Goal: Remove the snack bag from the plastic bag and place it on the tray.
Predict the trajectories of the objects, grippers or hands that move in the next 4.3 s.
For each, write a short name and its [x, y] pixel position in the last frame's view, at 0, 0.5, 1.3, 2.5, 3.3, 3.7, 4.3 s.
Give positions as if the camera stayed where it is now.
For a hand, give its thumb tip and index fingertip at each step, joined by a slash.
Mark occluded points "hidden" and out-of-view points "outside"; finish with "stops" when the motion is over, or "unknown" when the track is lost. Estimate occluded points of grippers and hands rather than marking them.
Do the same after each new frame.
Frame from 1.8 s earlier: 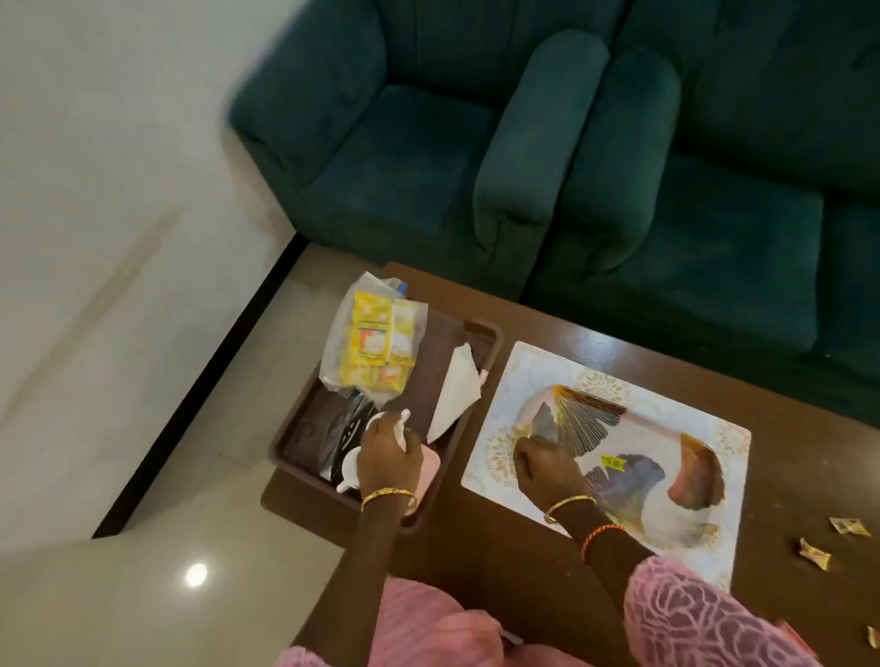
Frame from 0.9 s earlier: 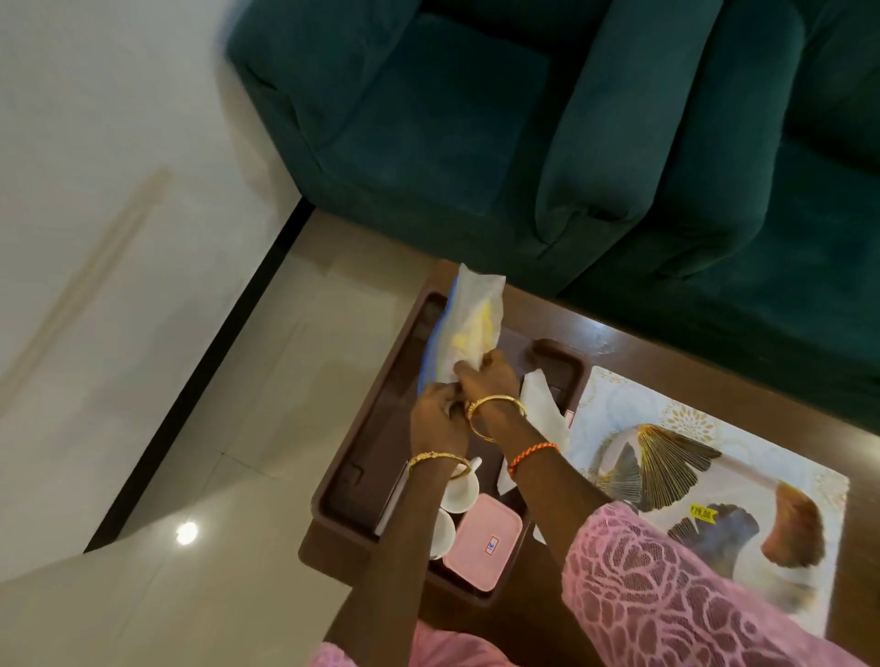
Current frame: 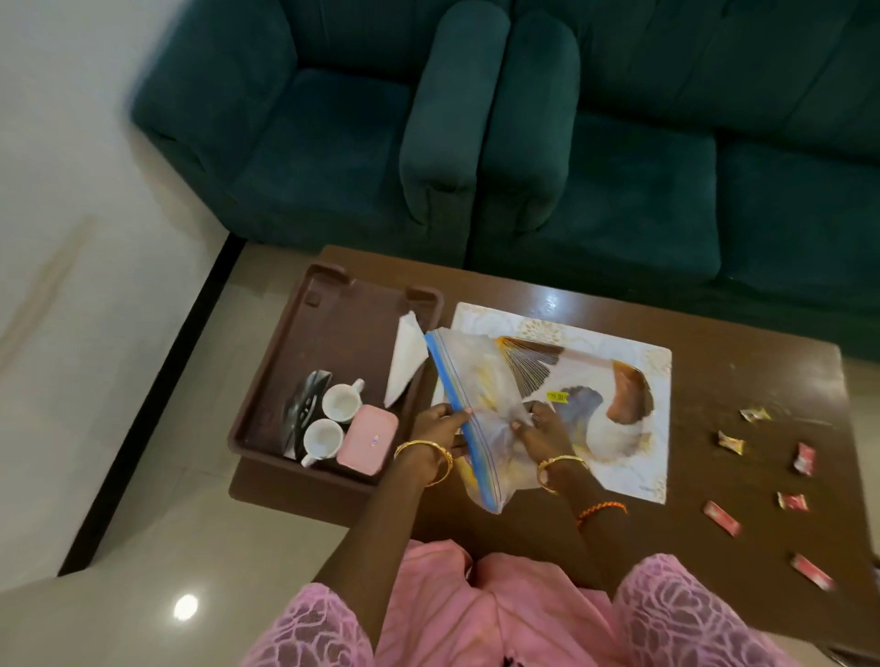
clear zip bag with blue seal: [484, 415] [535, 463] [555, 475] [556, 481] [539, 493] [570, 471] [617, 437]
yellow Zoff snack packet: [484, 406] [505, 434] [548, 489] [503, 454] [581, 457] [710, 400] [644, 383]
left hand: [472, 413]/[472, 416] [524, 441]/[527, 446] [494, 458]/[493, 472] [483, 490]/[472, 478] [493, 473]/[481, 456] [533, 455]/[509, 424] [563, 460]/[538, 421]
right hand: [515, 427]/[510, 416] [530, 450]/[530, 441] [583, 443]/[585, 441] [512, 478]/[532, 456] [618, 412]/[621, 412] [762, 384]/[757, 386] [650, 361]/[661, 358]

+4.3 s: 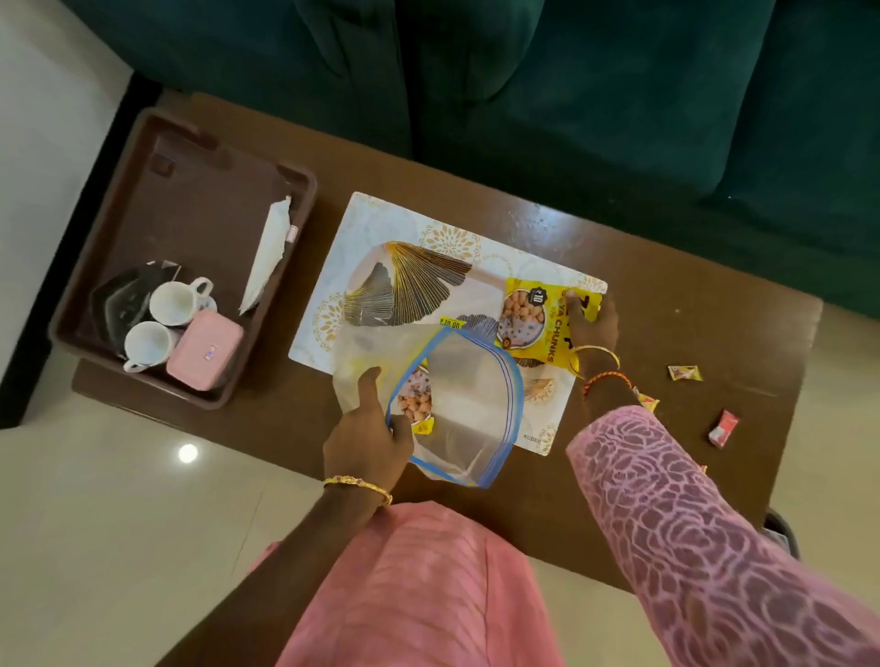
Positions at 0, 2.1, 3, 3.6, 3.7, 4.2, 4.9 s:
clear zip bag with blue seal: [433, 402] [312, 483] [319, 460] [327, 331] [311, 330] [292, 348] [365, 389]
yellow Zoff snack packet: [547, 325] [544, 305] stops
yellow Zoff snack packet: [406, 395] [324, 446] [484, 409] [388, 405] [380, 413] [361, 436] [498, 417]
left hand: [394, 411]/[374, 362] [235, 452]/[212, 409] [263, 426]/[267, 422] [293, 399]/[310, 395] [277, 398]/[296, 395] [251, 411]/[276, 397] [295, 414]/[301, 421]
right hand: [566, 298]/[586, 295] [319, 449]/[349, 424] [470, 452]/[452, 461] [382, 457]/[372, 442] [374, 468]/[374, 440] [373, 465]/[379, 439] [530, 420]/[536, 395]

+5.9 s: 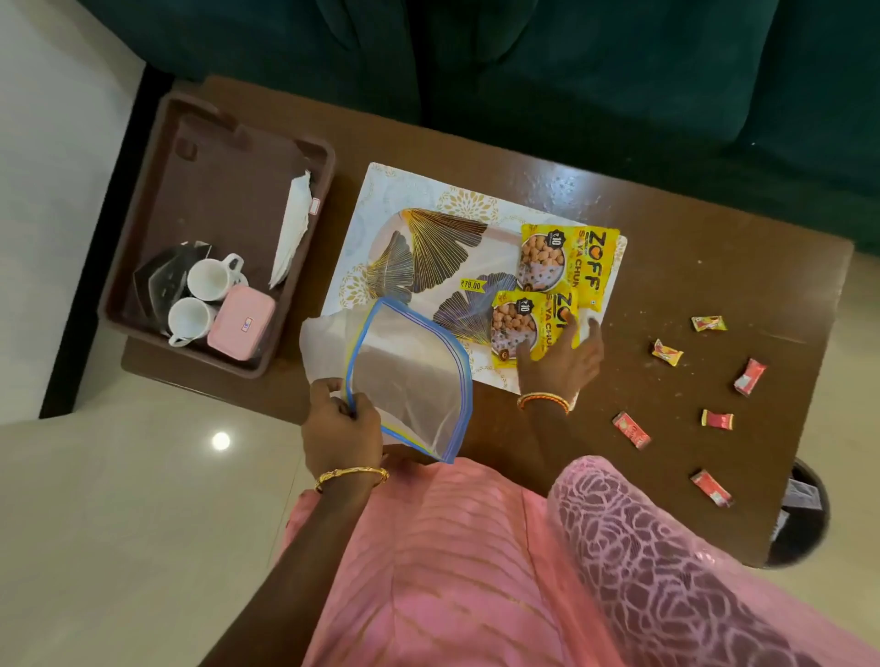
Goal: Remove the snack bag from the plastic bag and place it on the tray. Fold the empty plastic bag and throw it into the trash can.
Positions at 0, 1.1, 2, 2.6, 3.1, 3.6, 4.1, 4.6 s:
clear zip bag with blue seal: [393, 378] [399, 393] [370, 382] [363, 441] [344, 468] [366, 425] [372, 448] [374, 448]
yellow Zoff snack packet: [536, 327] [543, 335] [554, 335] stops
left hand: [350, 394]/[338, 384] [350, 403]/[344, 404] [265, 368]/[286, 371] [282, 372]/[283, 350] [286, 468]/[292, 388] [288, 432]/[299, 413] [313, 474]/[341, 443] [334, 444]/[351, 429]
right hand: [525, 342]/[567, 319] [495, 340]/[523, 306] [439, 393]/[436, 385] [470, 412]/[488, 405] [389, 503]/[428, 437] [436, 461]/[532, 441] [386, 457]/[399, 420] [409, 461]/[406, 441]

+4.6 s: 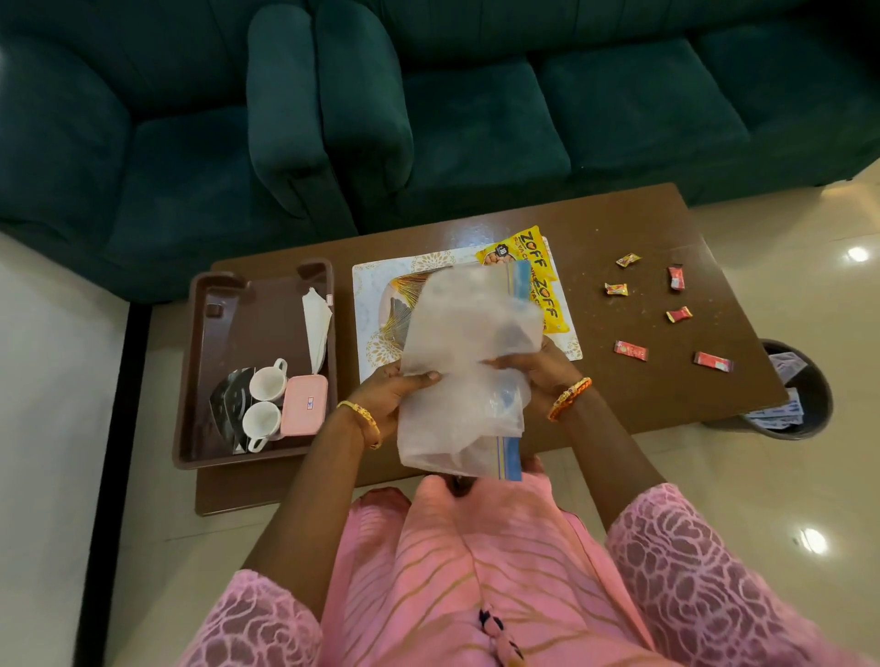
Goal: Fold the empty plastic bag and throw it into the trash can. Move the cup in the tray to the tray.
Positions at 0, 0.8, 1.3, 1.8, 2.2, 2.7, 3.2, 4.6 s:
clear zip bag with blue seal: [467, 369] [489, 382] [567, 366] [837, 320] [873, 349] [793, 380] [816, 356] [807, 357]
left hand: [439, 379]/[446, 363] [450, 405]/[458, 375] [519, 375]/[518, 356] [734, 351]/[742, 338] [811, 373]/[798, 369] [752, 400]/[744, 398] [766, 385]/[759, 376] [472, 374]/[445, 350]
right hand: [494, 368]/[486, 350] [565, 354]/[551, 349] [564, 406]/[562, 386] [806, 369]/[841, 379] [858, 385]/[866, 385] [781, 409]/[785, 404] [808, 387]/[802, 388] [511, 370]/[507, 346]

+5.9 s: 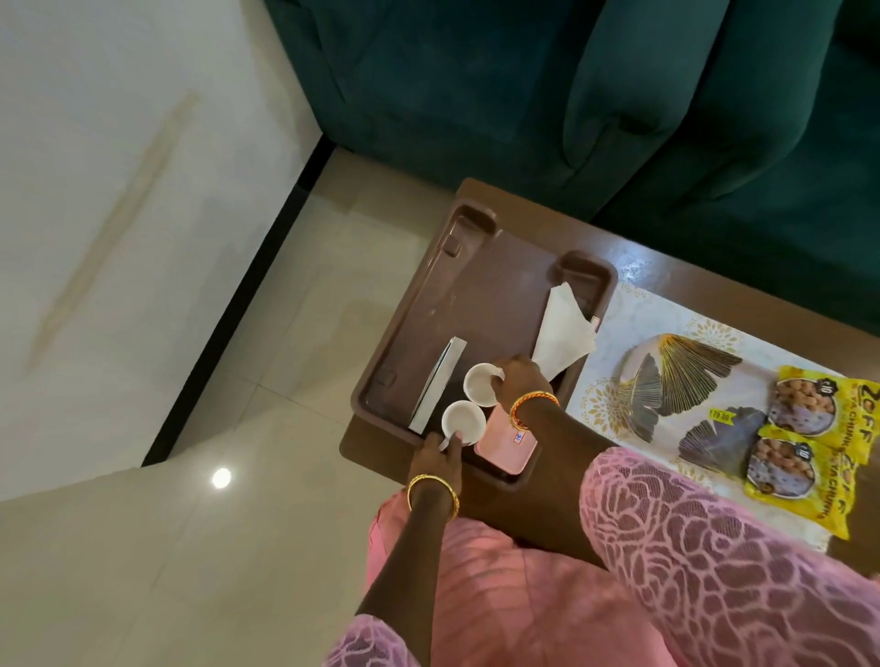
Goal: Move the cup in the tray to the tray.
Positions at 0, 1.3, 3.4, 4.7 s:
small white cup: [484, 384] [783, 453] [787, 403] [779, 406]
small white cup: [463, 422] [711, 448] [770, 453] hidden
left hand: [456, 433]/[448, 451] [658, 448]/[654, 466] [739, 455]/[719, 440] [656, 434]/[649, 443]
right hand: [493, 376]/[496, 364] [758, 460]/[743, 469] [795, 406]/[790, 408] [827, 418]/[808, 416]

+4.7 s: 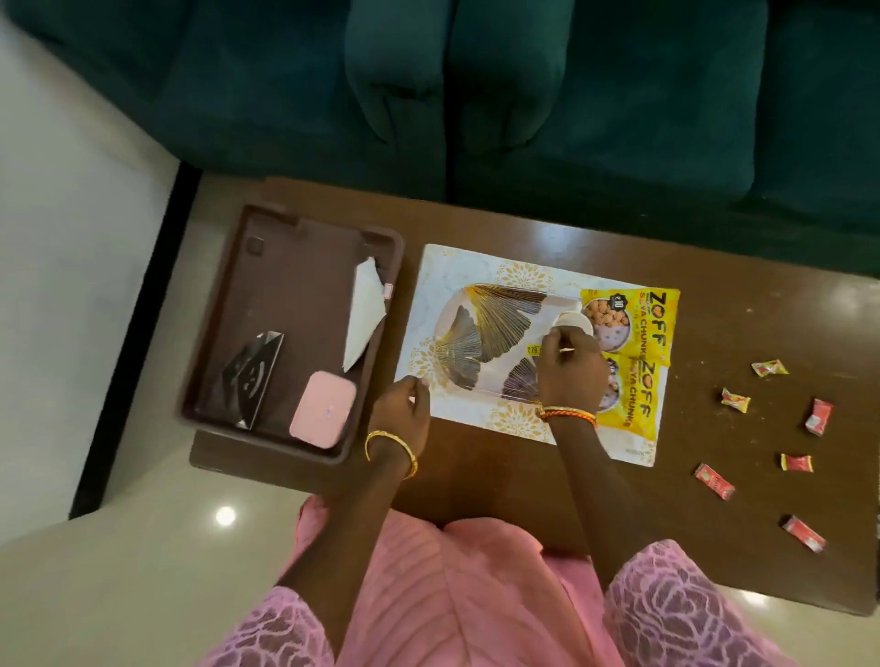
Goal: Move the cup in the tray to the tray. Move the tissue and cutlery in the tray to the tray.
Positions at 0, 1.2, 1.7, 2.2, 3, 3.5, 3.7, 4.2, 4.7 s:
folded white tissue: [364, 311] [368, 306] [333, 284] [234, 371] [253, 372] [252, 374] [269, 369] [430, 322] [510, 298]
steel napkin holder: [252, 378] [252, 378] [252, 378] [252, 378] [252, 378] [245, 386] [263, 379] [426, 325] [507, 306]
left hand: [421, 382]/[427, 392] [255, 420]/[235, 411] [250, 425]/[232, 419] [247, 430]/[212, 416] [252, 413]/[238, 407] [237, 404]/[234, 404] [254, 395]/[247, 392] [393, 336]/[393, 316] [476, 307]/[480, 285]
right hand: [558, 333]/[551, 335] [361, 317]/[394, 307] [332, 306]/[350, 300] [248, 376]/[226, 364] [267, 369]/[238, 351] [273, 369]/[234, 337] [293, 355]/[265, 326] [453, 327]/[448, 306] [531, 311]/[533, 288]

